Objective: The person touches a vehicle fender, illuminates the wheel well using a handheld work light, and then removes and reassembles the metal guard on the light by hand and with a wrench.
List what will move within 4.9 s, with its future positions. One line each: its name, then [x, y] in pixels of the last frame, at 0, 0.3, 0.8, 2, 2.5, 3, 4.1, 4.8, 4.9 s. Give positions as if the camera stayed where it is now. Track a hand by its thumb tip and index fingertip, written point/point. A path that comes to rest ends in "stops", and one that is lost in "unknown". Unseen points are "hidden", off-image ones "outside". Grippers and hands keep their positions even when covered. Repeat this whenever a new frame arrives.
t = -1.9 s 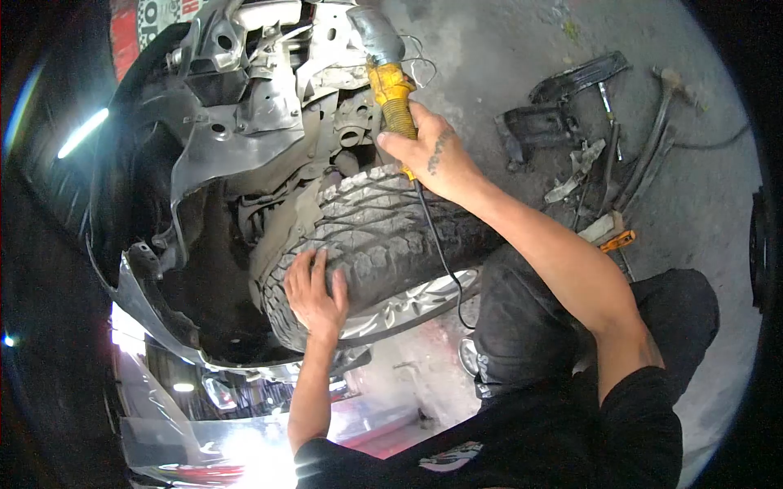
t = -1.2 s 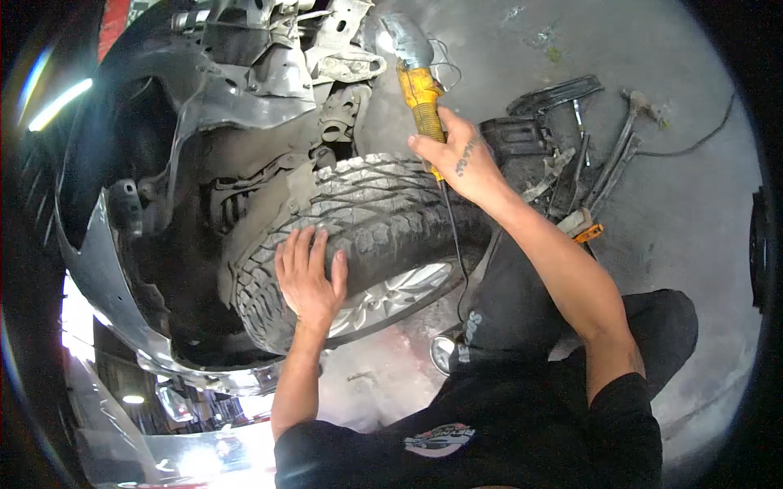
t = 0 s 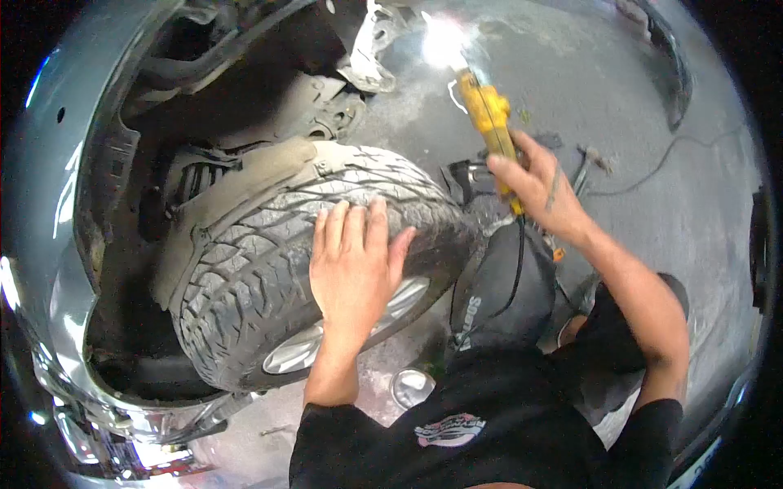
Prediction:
yellow corded work light: [483, 108] [467, 114] [533, 118] [538, 162] [534, 167] [529, 163] [537, 158] [544, 160] [545, 159]
wire lamp guard: [458, 94] [416, 104] [461, 103] [450, 92] [451, 86] [457, 82] [474, 84] [476, 78] [477, 78]
left hand: [404, 234]/[377, 200] [402, 234]/[373, 202] [399, 224]/[366, 196] [454, 121]/[458, 94] [475, 134]/[465, 102] [476, 133]/[459, 106] [490, 130]/[470, 107] [489, 127]/[476, 102] [491, 126]/[480, 99]
right hand: [493, 156]/[494, 149] [488, 170]/[482, 158] [564, 183]/[542, 165] [556, 217]/[559, 197] [548, 219]/[559, 208] [546, 212]/[548, 217] [555, 206]/[550, 207] [558, 211]/[553, 204] [558, 211]/[555, 202]

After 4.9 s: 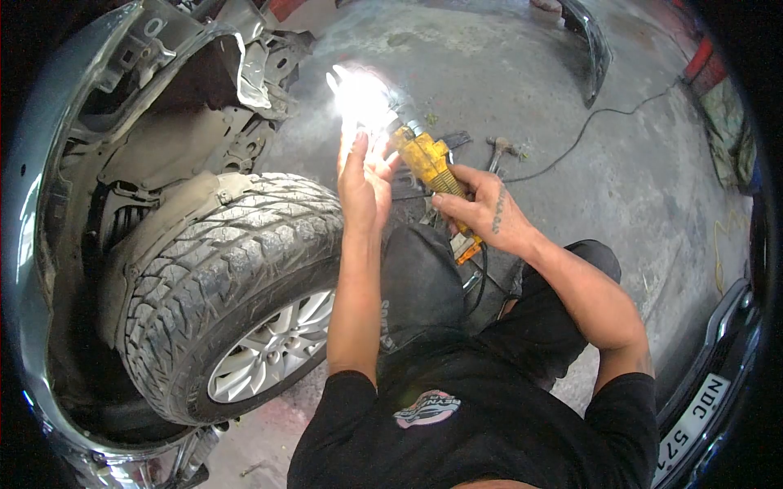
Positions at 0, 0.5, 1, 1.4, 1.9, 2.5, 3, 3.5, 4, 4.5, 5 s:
yellow corded work light: [418, 154] [444, 146] [465, 133] [475, 130] [527, 148] [561, 202] [542, 248] [526, 236] [510, 215] [509, 205] [509, 205]
wire lamp guard: [343, 93] [363, 105] [403, 111] [420, 117] [501, 120] [532, 184] [543, 213] [537, 211] [539, 231] [534, 228] [528, 225]
left hand: [360, 134]/[356, 111] [395, 140]/[375, 114] [387, 142]/[384, 122] [399, 136]/[390, 124] [505, 215]/[500, 191] [462, 235]/[465, 210] [536, 262]/[530, 239] [511, 244]/[525, 233] [492, 216]/[510, 210] [498, 232]/[492, 224] [457, 210]/[444, 208]
right hand: [436, 200]/[437, 192] [457, 196]/[466, 173] [483, 179]/[468, 177] [494, 167]/[488, 179] [516, 124]/[515, 138] [550, 211]/[543, 210] [527, 264]/[521, 260] [558, 216]/[561, 207] [541, 221]/[543, 219] [539, 229]/[535, 229] [538, 225]/[539, 223]

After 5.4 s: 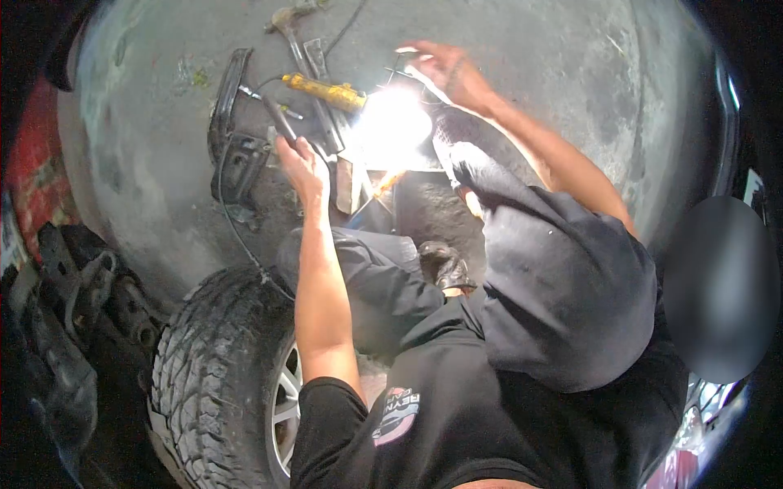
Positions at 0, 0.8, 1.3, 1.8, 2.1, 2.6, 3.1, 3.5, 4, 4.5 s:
yellow corded work light: [344, 98] [344, 98] [342, 96] [342, 99] [334, 86] [329, 83] [333, 80] [333, 77] [326, 70] [328, 70]
wire lamp guard: [404, 76] [404, 76] [407, 76] [408, 85] [406, 78] [401, 75] hidden hidden hidden [383, 70]
small steel hammer: [283, 125] [467, 41] [466, 52] [466, 52] [466, 52] [426, 61] [393, 81] [397, 80] [391, 80] [416, 87]
left hand: [302, 142]/[292, 137] [388, 108]/[385, 96] [378, 107]/[376, 93] [373, 118]/[374, 102] [364, 104]/[365, 89] [359, 107]/[359, 92] [365, 103]/[365, 89] [362, 99]/[362, 85] [355, 96]/[355, 83] [352, 93]/[352, 81]
right hand: [411, 65]/[404, 51] [487, 77]/[497, 73] [426, 79]/[418, 59] [419, 86]/[414, 77] [438, 71]/[435, 56] [446, 91]/[438, 75] [423, 96]/[416, 88] [424, 96]/[416, 89] [423, 86]/[415, 82] [450, 102]/[440, 85]

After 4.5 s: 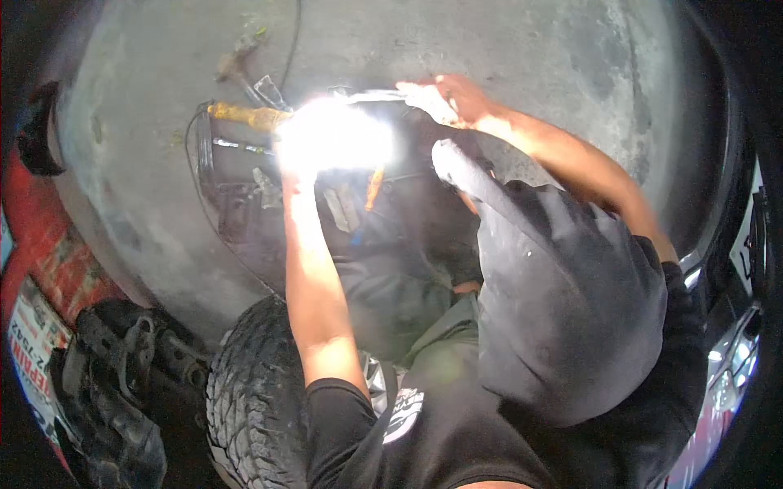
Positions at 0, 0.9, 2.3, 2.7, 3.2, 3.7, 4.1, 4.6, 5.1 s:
wire lamp guard: [324, 104] hidden [351, 93] [349, 93] hidden hidden hidden hidden hidden
small steel hammer: [377, 95] [380, 81] [385, 98] [388, 99] [375, 92] [344, 84] [334, 81] [359, 97] [342, 87]
left hand: [311, 124]/[308, 111] [316, 132]/[313, 120] [324, 122]/[321, 112] [326, 123]/[321, 111] [315, 128]/[316, 117] [323, 122]/[322, 110] [320, 131]/[319, 119] [321, 117]/[320, 105] [325, 112]/[323, 99]
right hand: [416, 101]/[401, 86] [415, 97]/[418, 75] [425, 107]/[404, 91] [424, 105]/[406, 89] [415, 106]/[417, 101] [387, 101]/[373, 86] [375, 96]/[364, 83] [386, 100]/[372, 90] [380, 97]/[369, 83]

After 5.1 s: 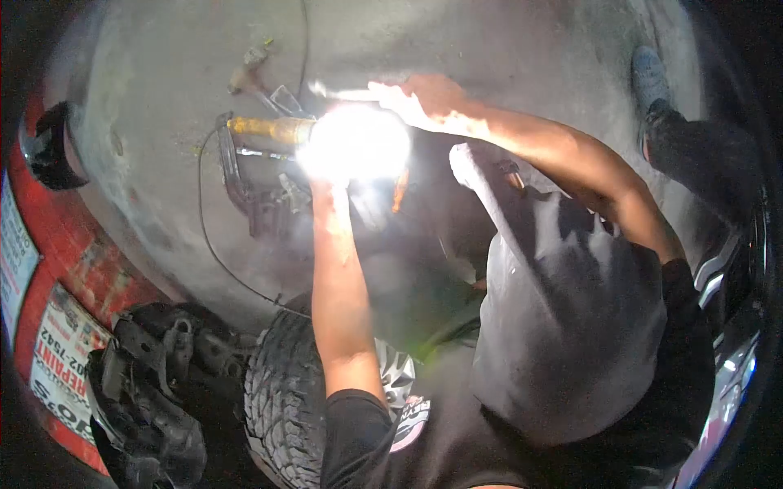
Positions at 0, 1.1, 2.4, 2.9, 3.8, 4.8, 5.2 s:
yellow corded work light: [290, 130] [298, 125] [286, 193] [280, 182] [284, 170] [287, 176] [282, 196]
wire lamp guard: hidden [366, 105] [320, 158] [322, 149] [331, 147] hidden hidden
small steel hammer: [356, 94] [419, 110] [408, 119] stops
left hand: [339, 129]/[336, 114] [342, 130]/[339, 117] [283, 199]/[315, 167] [279, 189]/[312, 150] [290, 173]/[307, 148] [289, 182]/[299, 162] [272, 204]/[305, 162]
right hand: [397, 102]/[385, 86] [451, 113]/[438, 99] [374, 171]/[353, 164] [381, 165]/[359, 149] [379, 172]/[363, 159] [395, 159]/[376, 132] [369, 197]/[331, 140]

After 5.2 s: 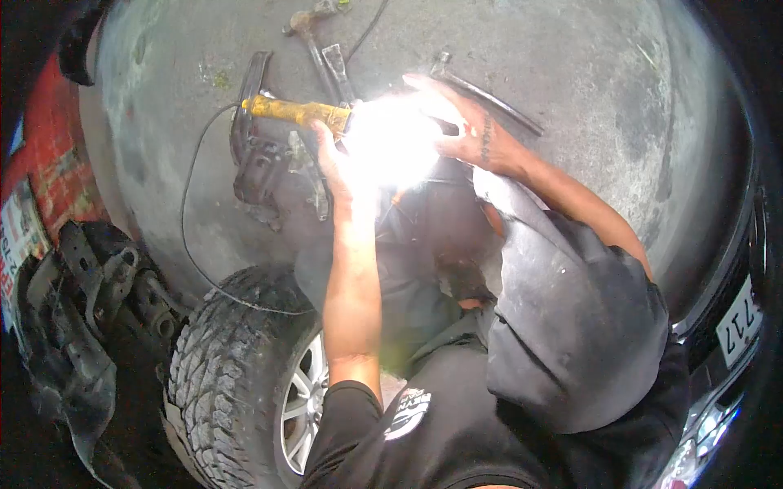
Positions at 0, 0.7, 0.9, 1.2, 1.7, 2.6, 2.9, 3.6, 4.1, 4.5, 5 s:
yellow corded work light: [328, 119] [331, 120] [331, 115] [335, 121] [349, 132] [344, 116] [337, 113] [362, 116] [362, 118] [356, 125] [365, 120]
wire lamp guard: hidden hidden hidden hidden hidden [413, 89] [418, 84] [415, 83] [412, 121] [367, 154] [379, 164]
left hand: [310, 125]/[357, 104] [329, 113]/[352, 103] [338, 110]/[351, 108] [369, 115]/[369, 111] [361, 109]/[349, 128] [348, 122]/[371, 104] [362, 114]/[362, 105] [377, 127]/[354, 121] [380, 118]/[378, 111] [326, 167]/[326, 155] [330, 164]/[334, 153]
right hand: [430, 146]/[410, 83] [434, 146]/[421, 111] [440, 154]/[424, 137] [429, 147]/[419, 130] [426, 156]/[416, 141] [431, 100]/[428, 85] [427, 74]/[424, 75] [434, 87]/[436, 85] [449, 111]/[433, 102] [412, 168]/[389, 146] [419, 156]/[406, 147]

